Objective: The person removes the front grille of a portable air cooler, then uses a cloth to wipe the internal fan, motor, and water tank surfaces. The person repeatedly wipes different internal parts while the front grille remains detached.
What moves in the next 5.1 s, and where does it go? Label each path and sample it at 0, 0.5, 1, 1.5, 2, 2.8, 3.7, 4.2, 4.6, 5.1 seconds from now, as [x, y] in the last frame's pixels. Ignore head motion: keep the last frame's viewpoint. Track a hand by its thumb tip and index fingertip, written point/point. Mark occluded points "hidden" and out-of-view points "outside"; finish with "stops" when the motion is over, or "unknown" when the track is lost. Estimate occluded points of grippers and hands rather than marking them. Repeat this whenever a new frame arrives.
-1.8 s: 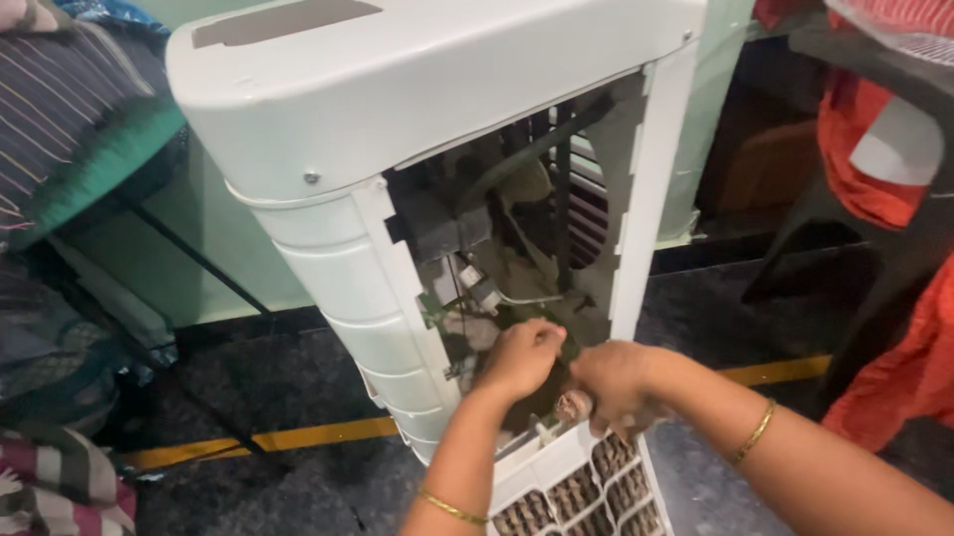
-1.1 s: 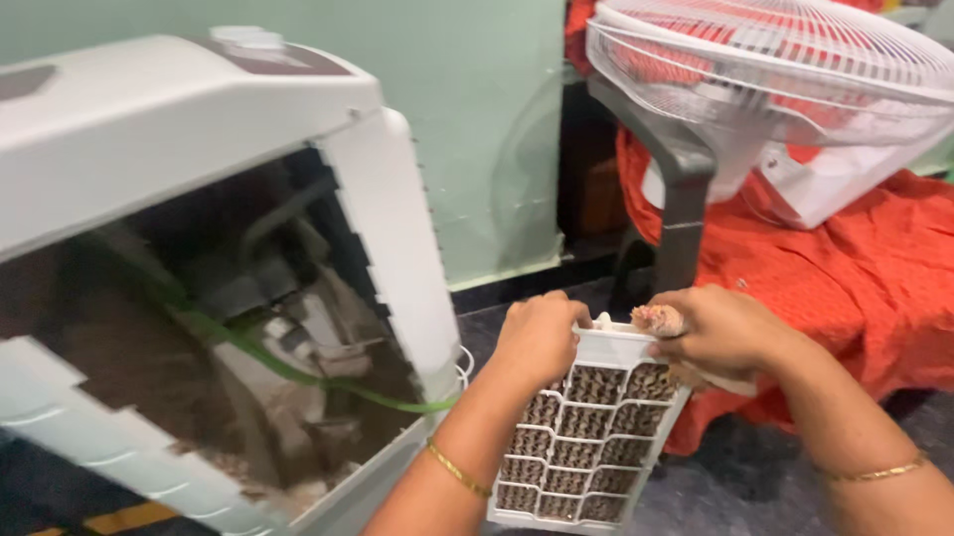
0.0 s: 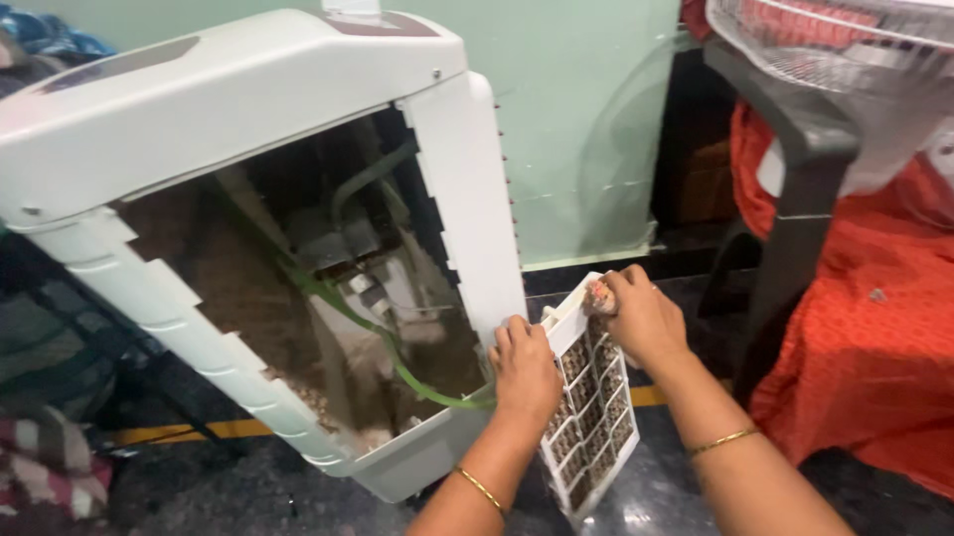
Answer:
white grille panel with honeycomb pad: [586, 399] [556, 403] [534, 332] stops
beige-orange cleaning cloth: [601, 301] [580, 306] [389, 264] [369, 200] [410, 289] [384, 220] [388, 292] [400, 230] [409, 259] [417, 288]
cooler fan blades: [400, 204] [400, 204] [400, 204] [400, 204] [413, 217] [411, 204] [443, 222] [419, 207] [419, 216] [420, 222]
left hand: [546, 357]/[540, 339] [516, 358]/[487, 331] [364, 265]/[357, 247] [361, 229]/[364, 208] [420, 251]/[431, 244] [408, 235]/[411, 212] [436, 263]/[455, 254] [402, 239]/[422, 237] [403, 243]/[425, 239] [415, 257]/[418, 245]
right hand: [602, 316]/[602, 284] [569, 290]/[603, 267] [414, 287]/[404, 244] [371, 212]/[381, 181] [413, 303]/[421, 271] [396, 241]/[408, 233] [414, 337]/[412, 290] [399, 232]/[404, 226] [399, 270]/[409, 251] [416, 302]/[426, 287]

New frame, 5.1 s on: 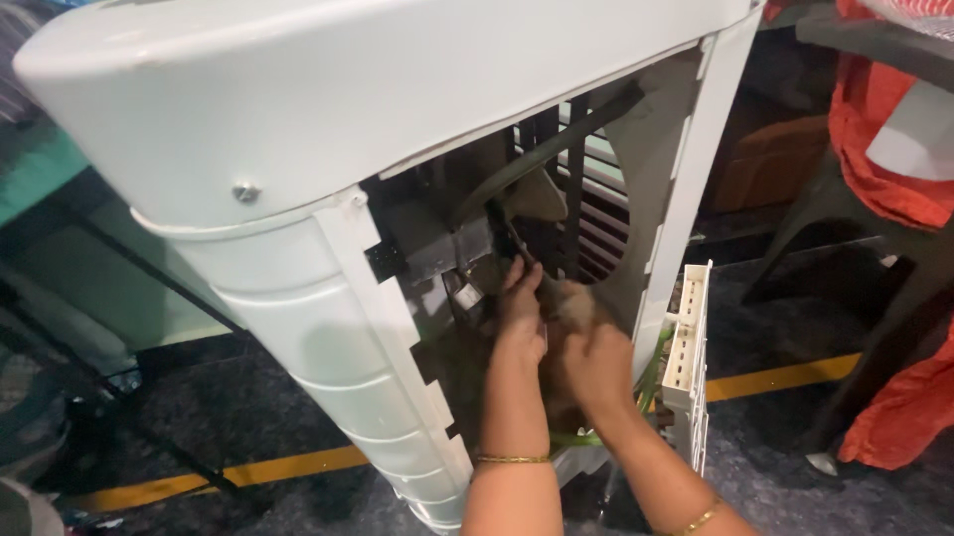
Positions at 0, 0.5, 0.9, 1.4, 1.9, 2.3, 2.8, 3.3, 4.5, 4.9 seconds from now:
beige-orange cleaning cloth: [569, 304] [564, 289] [622, 293] [559, 227] [546, 223] [510, 222] [547, 261] [651, 353] [897, 339] [824, 345]
cooler fan blades: [532, 226] [530, 228] [546, 237] [530, 225] [534, 228] [537, 195] [544, 211] [545, 224] hidden hidden
left hand: [538, 266]/[531, 252] [551, 276]/[541, 255] [546, 281]/[527, 259] [546, 256]/[542, 243] [562, 272]/[556, 248] [556, 272]/[551, 253] [557, 270]/[555, 256] [553, 274]/[552, 266] [855, 321]/[858, 334] [793, 321]/[807, 328]
right hand: [574, 321]/[577, 302] [569, 311]/[564, 289] [597, 336]/[621, 300] [569, 275]/[582, 217] [572, 270]/[578, 209] [521, 256]/[529, 229] [543, 319]/[578, 289] [682, 308]/[625, 292] [898, 292]/[870, 286] outside

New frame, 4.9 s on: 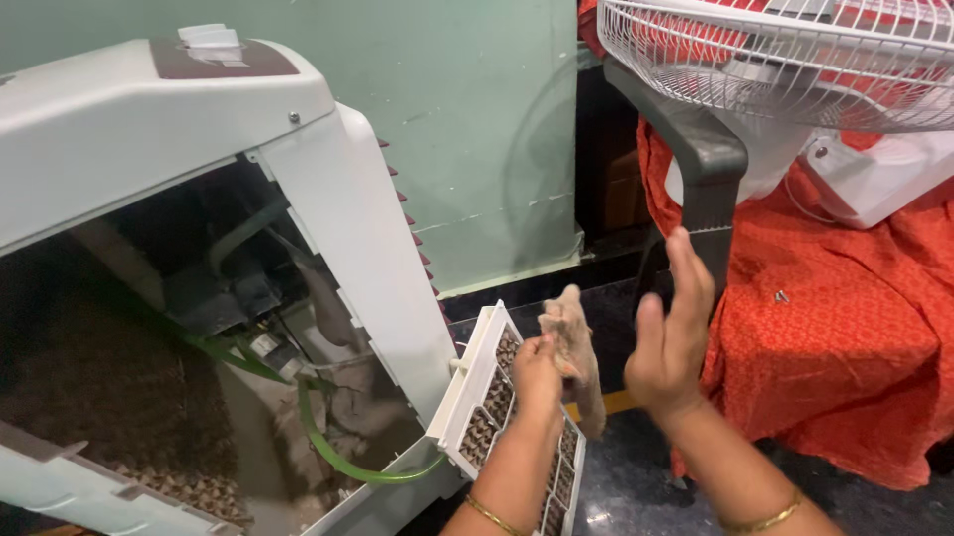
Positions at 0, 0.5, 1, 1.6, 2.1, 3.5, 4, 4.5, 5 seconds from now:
beige-orange cleaning cloth: [574, 351] [561, 343] [551, 348] [566, 370] [557, 352] [290, 272] [326, 261] [339, 338] [260, 252]
cooler fan blades: hidden hidden hidden hidden hidden [331, 261] [332, 237] [333, 259] [364, 254]
left hand: [549, 332]/[563, 338] [535, 336]/[548, 336] [503, 330]/[522, 316] [548, 347]/[551, 326] [523, 318]/[533, 308] [322, 304]/[344, 286] [314, 295]/[347, 275] [320, 290]/[356, 273] [376, 284]/[392, 271]
right hand: [632, 313]/[638, 270] [598, 333]/[599, 315] [605, 308]/[616, 276] [560, 310]/[555, 302] [604, 279]/[584, 266] [308, 364]/[289, 300] [335, 298]/[327, 257] [343, 339]/[338, 308] [270, 325]/[261, 258]

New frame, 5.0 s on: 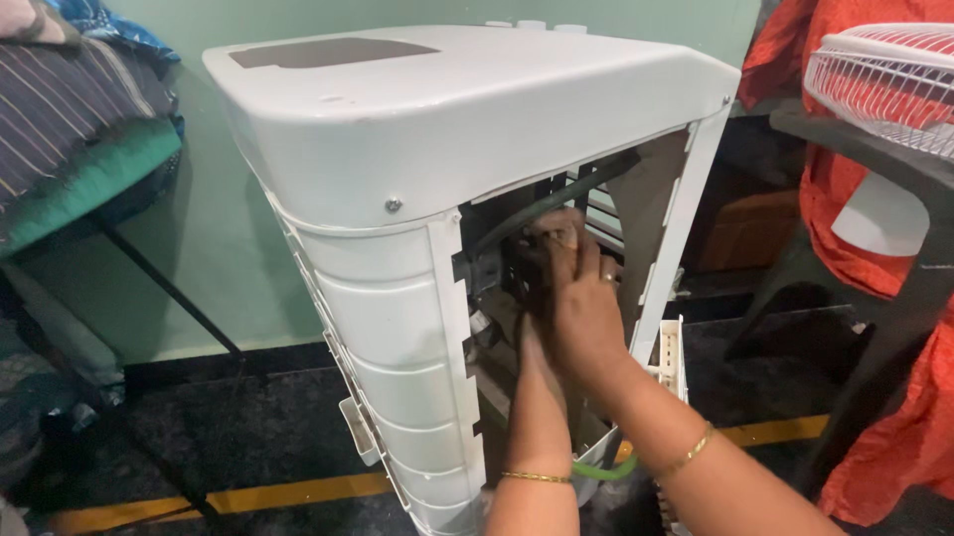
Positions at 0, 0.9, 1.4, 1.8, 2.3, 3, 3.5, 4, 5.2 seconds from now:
beige-orange cleaning cloth: [555, 232] [561, 332] [582, 235] [578, 321] [517, 271] [565, 354] [534, 285] [524, 295] [582, 355]
left hand: [545, 291]/[550, 281] [548, 305]/[521, 288] [562, 302]/[540, 291] [547, 295]/[556, 291] [539, 289]/[548, 287] [542, 294]/[551, 296] [532, 305]/[536, 297] [511, 322]/[531, 314] [561, 304]/[543, 290]
right hand: [540, 308]/[561, 238] [551, 350]/[560, 321] [573, 304]/[583, 225] [577, 338]/[581, 288] [518, 279]/[528, 264] [566, 356]/[584, 334] [536, 292]/[542, 268] [520, 297]/[530, 291] [603, 352]/[597, 325]

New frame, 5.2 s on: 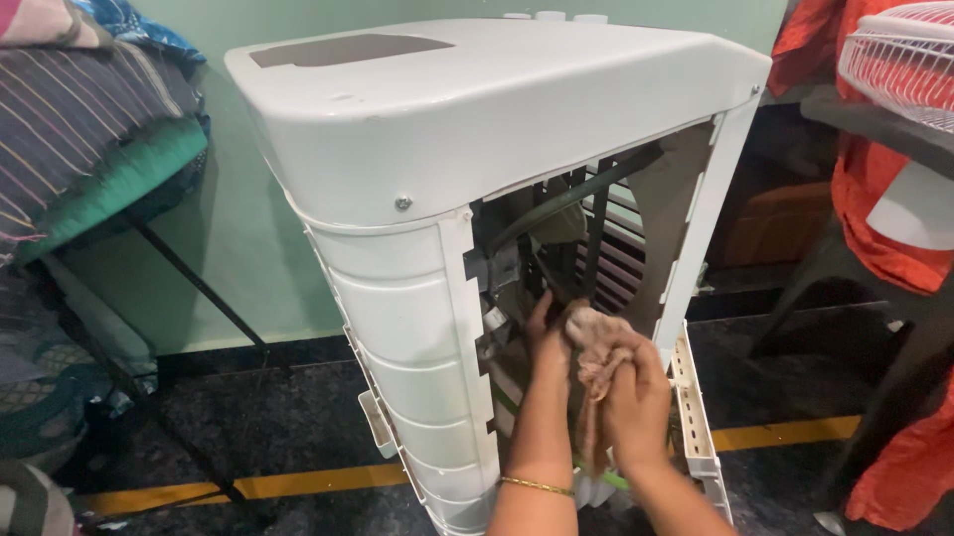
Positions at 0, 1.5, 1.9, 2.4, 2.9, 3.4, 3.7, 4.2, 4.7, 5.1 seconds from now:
beige-orange cleaning cloth: [596, 357] [618, 358] [569, 296] [527, 277] [565, 333] [503, 270] [504, 280] [484, 298] [426, 275] [449, 300]
left hand: [576, 305]/[557, 290] [605, 276]/[557, 263] [574, 304]/[555, 287] [553, 300]/[547, 288] [541, 310]/[547, 300] [490, 347]/[486, 336] [488, 330]/[472, 313] [449, 323]/[432, 314] [436, 338]/[432, 302] [444, 337]/[412, 324]
right hand: [618, 354]/[612, 327] [619, 367]/[639, 334] [591, 325]/[593, 289] [540, 288]/[545, 280] [555, 348]/[572, 338] [506, 282]/[510, 268] [514, 286]/[520, 270] [494, 324]/[485, 294] [435, 326]/[428, 290] [443, 335]/[442, 307]

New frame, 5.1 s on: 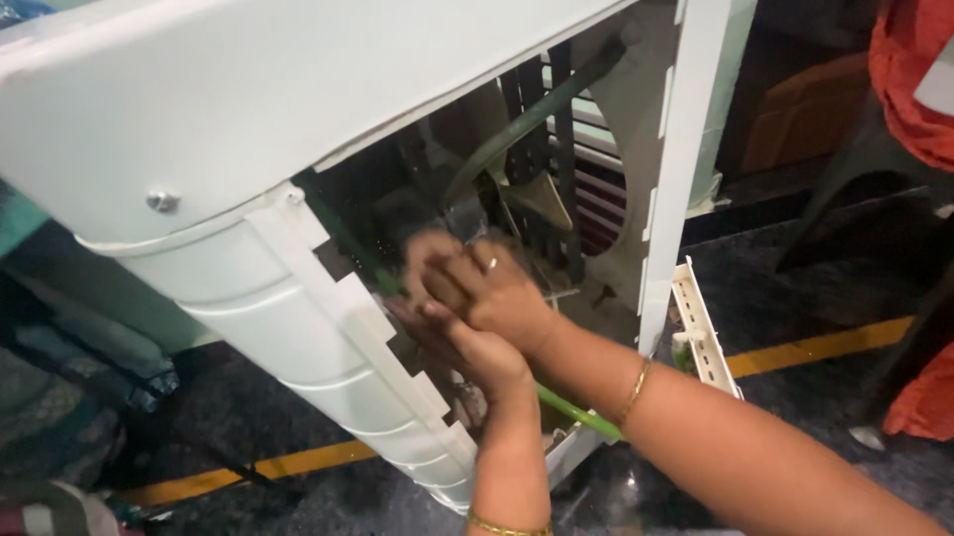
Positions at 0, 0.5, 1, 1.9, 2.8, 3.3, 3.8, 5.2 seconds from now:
beige-orange cleaning cloth: [429, 262] [375, 217] [502, 193] [516, 132] [545, 114] [454, 246] [535, 309] [522, 282]
left hand: [427, 309]/[394, 294] [416, 295]/[386, 284] [515, 260]/[452, 193] [498, 275]/[467, 216] [410, 106]/outside [525, 396]/[498, 344] [512, 398]/[486, 362] [494, 297]/[486, 286]
right hand: [429, 304]/[422, 272] [376, 250]/[358, 209] [464, 258]/[451, 211] [524, 197]/[526, 155] [542, 167]/[545, 129] [490, 290]/[464, 248] [527, 313]/[535, 292] [529, 313]/[525, 275]

